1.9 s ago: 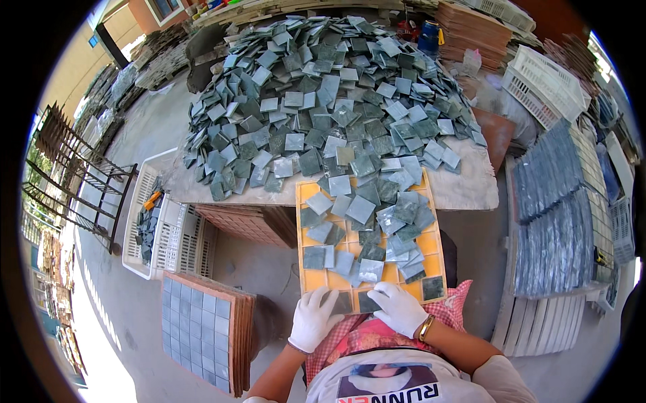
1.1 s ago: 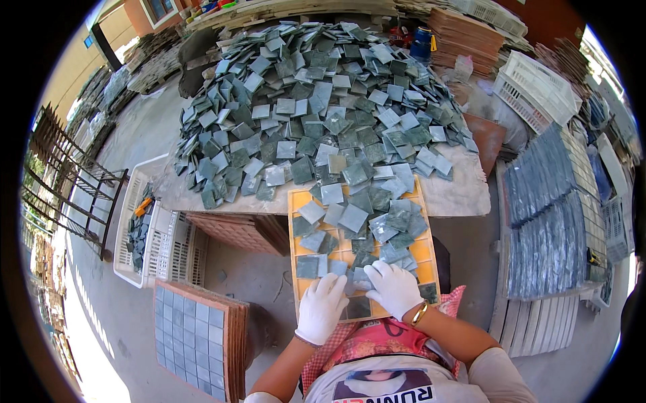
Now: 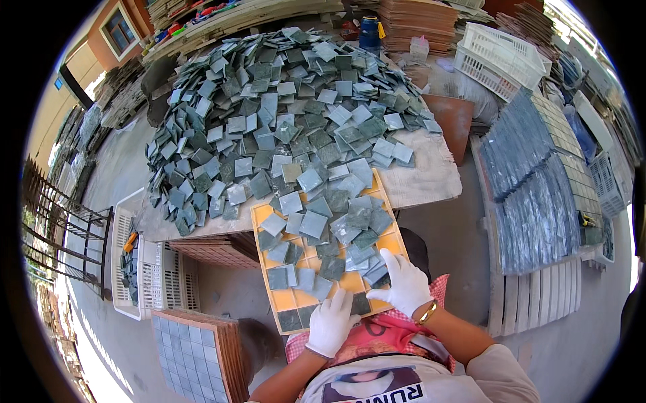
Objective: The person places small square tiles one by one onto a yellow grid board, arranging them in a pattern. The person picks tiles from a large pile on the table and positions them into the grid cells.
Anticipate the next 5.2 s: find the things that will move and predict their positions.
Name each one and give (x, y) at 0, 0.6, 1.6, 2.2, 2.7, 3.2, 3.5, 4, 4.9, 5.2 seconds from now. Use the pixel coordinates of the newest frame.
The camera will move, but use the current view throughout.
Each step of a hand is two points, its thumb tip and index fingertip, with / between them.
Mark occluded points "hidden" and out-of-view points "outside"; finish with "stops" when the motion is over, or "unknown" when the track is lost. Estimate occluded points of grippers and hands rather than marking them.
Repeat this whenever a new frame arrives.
dark green square tile: (378, 274) (379, 274) (401, 266) (393, 271) stops
left hand: (359, 320)/(350, 296) (378, 295)/(368, 271) (378, 312)/(374, 286) (377, 315)/(376, 290) (373, 316)/(368, 286) (379, 273)/(381, 242) (347, 242)/(343, 234) (336, 270)/(337, 260) (354, 284)/(342, 256) (357, 302)/(346, 276)
right hand: (370, 293)/(384, 253) (393, 253)/(398, 228) (407, 255)/(403, 253) (394, 270)/(393, 263) (410, 277)/(408, 263) (388, 255)/(382, 236) (389, 229)/(381, 217) (392, 233)/(389, 230) (381, 286)/(375, 267) (380, 280)/(372, 260)

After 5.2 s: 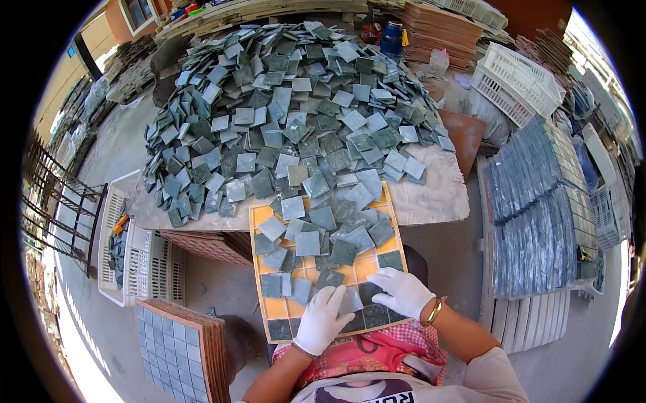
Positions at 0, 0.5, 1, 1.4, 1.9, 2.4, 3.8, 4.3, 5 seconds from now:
light blue square tile: (301, 290) (301, 290) (301, 290) (301, 290) (301, 290) (302, 283) (286, 282) stops
dark green square tile: (343, 253) (343, 253) (343, 253) (343, 253) (343, 253) hidden (329, 263) (323, 290) (324, 296)
left hand: (351, 316)/(343, 289) (350, 316)/(345, 291) (347, 316)/(343, 291) (342, 299)/(342, 287) (320, 309)/(315, 293) (317, 307)/(295, 286) (308, 318)/(292, 292) (293, 312)/(290, 294) (305, 317)/(298, 295)
right hand: (377, 297)/(371, 275) (383, 253)/(384, 239) (374, 268)/(369, 255) (370, 275)/(364, 252) (360, 305)/(354, 289) (326, 286)/(322, 258) (342, 261)/(335, 254) (323, 264)/(322, 260) (330, 308)/(317, 284)

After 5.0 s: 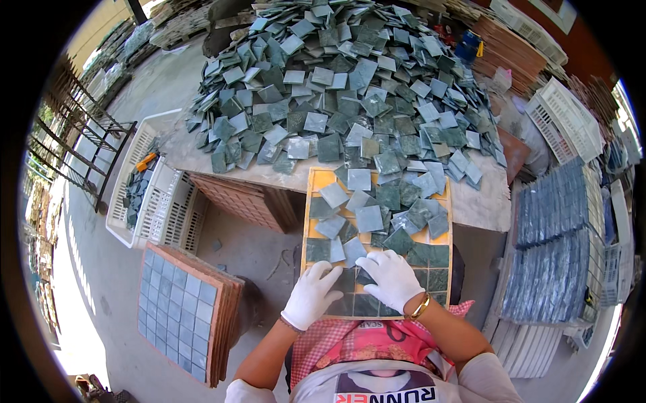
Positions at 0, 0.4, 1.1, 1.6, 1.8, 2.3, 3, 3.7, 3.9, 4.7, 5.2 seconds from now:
gray-green square tile: (318, 250) (318, 250) (320, 250) (318, 285) (319, 281) hidden hidden hidden hidden hidden hidden
light blue square tile: (336, 250) (336, 250) (336, 250) (329, 252) (327, 251) (322, 254) hidden hidden hidden hidden hidden
left hand: (339, 294)/(340, 269) (339, 293)/(337, 267) (318, 264)/(314, 233) (319, 301)/(314, 275) (318, 296)/(315, 271) (320, 299)/(318, 279) (328, 270)/(326, 241) (327, 268)/(327, 243) (327, 270)/(324, 246) (339, 281)/(328, 246) (375, 264)/(366, 239)
right hand: (367, 289)/(361, 262) (368, 293)/(372, 270) (349, 270)/(346, 250) (341, 260)/(335, 245) (338, 250)/(331, 237) (332, 250)/(327, 241) (354, 271)/(355, 248) (346, 268)/(346, 260) (347, 247)/(344, 232) (352, 269)/(359, 242) (399, 256)/(411, 230)

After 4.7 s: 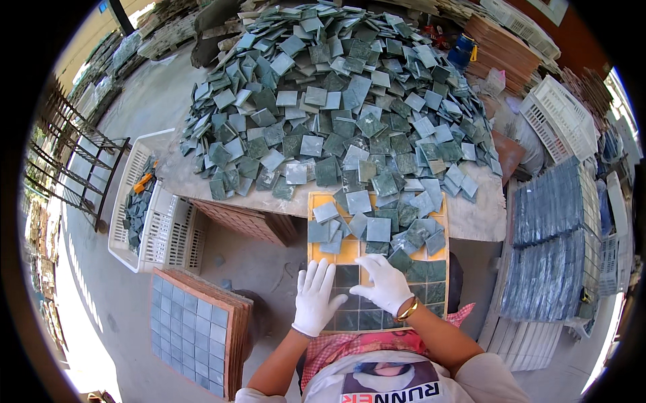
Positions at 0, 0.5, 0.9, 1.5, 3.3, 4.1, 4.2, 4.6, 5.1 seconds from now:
dark green square tile: (400, 262) (399, 260) (374, 288) hidden hidden hidden hidden hidden hidden
blue-gray square tile: hidden hidden hidden hidden hidden (421, 229) (421, 227) (430, 241) (426, 250)
left hand: (343, 298)/(331, 266) (376, 281)/(367, 259) (372, 246)/(364, 244) (363, 273)/(364, 264) (399, 278)/(403, 243) (395, 242)/(394, 214) (393, 241)/(392, 213) (387, 221)/(386, 210) (402, 249)/(405, 236)
right hand: (355, 287)/(361, 262) (399, 272)/(410, 247) (380, 300)/(379, 276) (382, 281)/(387, 265) (418, 260)/(431, 228) (419, 242)/(423, 223) (422, 237)/(424, 223) (433, 232)/(426, 228) (433, 251)/(431, 236)

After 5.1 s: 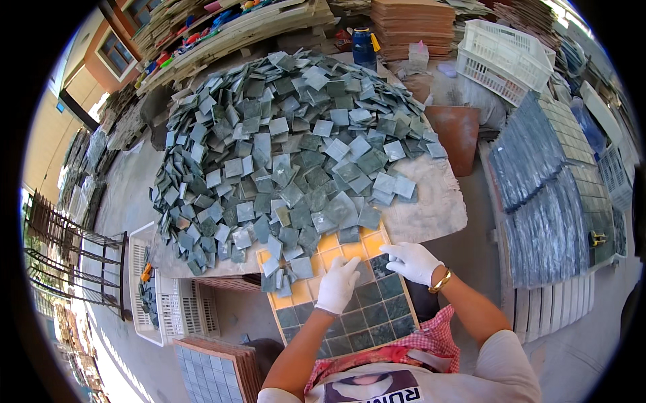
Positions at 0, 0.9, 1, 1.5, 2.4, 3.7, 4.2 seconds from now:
blue-gray square tile: (348, 235) (348, 235) (348, 235) (348, 235) (339, 268) (348, 277) hidden
left hand: (356, 273)/(356, 259) (354, 311)/(341, 284) (358, 316)/(346, 289) (369, 313)/(351, 285) (313, 279)/(301, 259) (325, 296)/(321, 287) (304, 296)/(270, 278)
right hand: (388, 265)/(383, 250) (369, 287)/(368, 274) (371, 291)/(369, 278) (365, 251)/(360, 233) (343, 261)/(338, 254) (363, 271)/(363, 251) (307, 278)/(292, 263)

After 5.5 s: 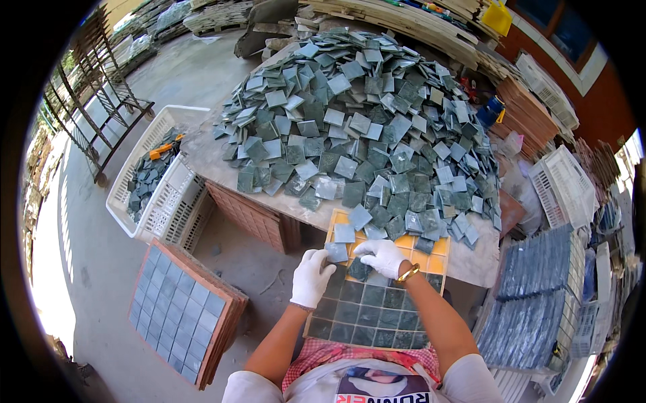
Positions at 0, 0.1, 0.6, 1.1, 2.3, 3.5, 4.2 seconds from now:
light blue square tile: (344, 234) (344, 234) (351, 251) (358, 268) (377, 272) hidden hidden
left hand: (332, 268)/(326, 256) (334, 273)/(324, 257) (335, 287)/(328, 269) (333, 276)/(334, 264) (301, 298)/(288, 281) (319, 261)/(318, 260) (324, 265)/(322, 262)
right hand: (361, 260)/(357, 251) (359, 262)/(356, 249) (338, 259)/(332, 241) (366, 270)/(364, 256) (378, 292)/(382, 270) (382, 295)/(392, 276) (381, 298)/(389, 278)

